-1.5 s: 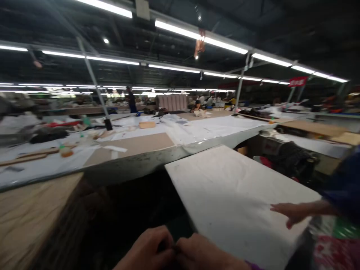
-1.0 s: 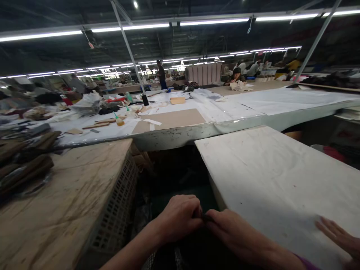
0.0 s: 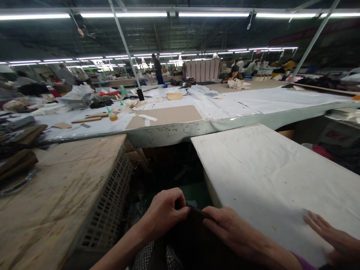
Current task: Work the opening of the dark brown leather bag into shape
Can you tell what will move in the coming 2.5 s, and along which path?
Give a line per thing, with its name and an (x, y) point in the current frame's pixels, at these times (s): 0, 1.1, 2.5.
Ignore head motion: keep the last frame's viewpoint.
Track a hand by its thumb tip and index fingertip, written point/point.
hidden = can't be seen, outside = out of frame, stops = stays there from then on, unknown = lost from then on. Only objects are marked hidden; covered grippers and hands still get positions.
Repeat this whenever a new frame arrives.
right hand: (206, 223)/(206, 232) (193, 220)/(192, 218) (199, 212)/(192, 215)

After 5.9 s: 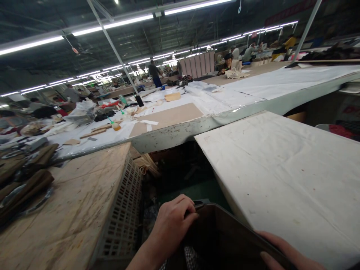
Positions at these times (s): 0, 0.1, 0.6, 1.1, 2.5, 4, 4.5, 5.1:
dark brown leather bag: (217, 240) (217, 239) (215, 240) (216, 245) (206, 246) hidden hidden (198, 266)
left hand: (194, 215)/(192, 220) (194, 215)/(191, 219) (186, 212)/(184, 217) (191, 215)/(185, 210) (183, 216)/(187, 221) (179, 222)/(175, 222) unknown

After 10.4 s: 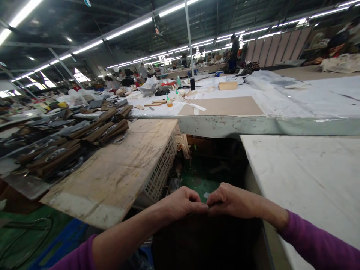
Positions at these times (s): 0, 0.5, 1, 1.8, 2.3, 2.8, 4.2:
dark brown leather bag: (204, 241) (204, 244) (207, 240) (215, 235) (217, 238) (217, 238) (216, 229)
left hand: (209, 210)/(200, 214) (185, 223)/(191, 214) (180, 213)/(188, 207) (184, 209)/(185, 213) (194, 206)/(198, 210) (200, 205)/(201, 209) (187, 215)/(187, 207)
right hand: (210, 215)/(215, 218) (212, 214)/(214, 217) (212, 208)/(215, 213) (212, 208)/(213, 211) (208, 209)/(211, 212) (208, 207)/(210, 210) (219, 200)/(220, 206)

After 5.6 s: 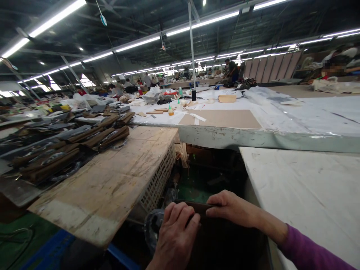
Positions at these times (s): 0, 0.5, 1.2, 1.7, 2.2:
dark brown leather bag: (225, 240) (214, 262) (238, 243) (244, 251) (246, 262)
left hand: (194, 222)/(201, 218) (187, 239)/(186, 220) (208, 222)/(198, 223) (210, 227)/(200, 230) (208, 239)/(199, 243)
right hand: (208, 215)/(215, 219) (208, 237)/(212, 240) (235, 217)/(231, 206) (234, 220)/(236, 220) (230, 226)/(234, 227)

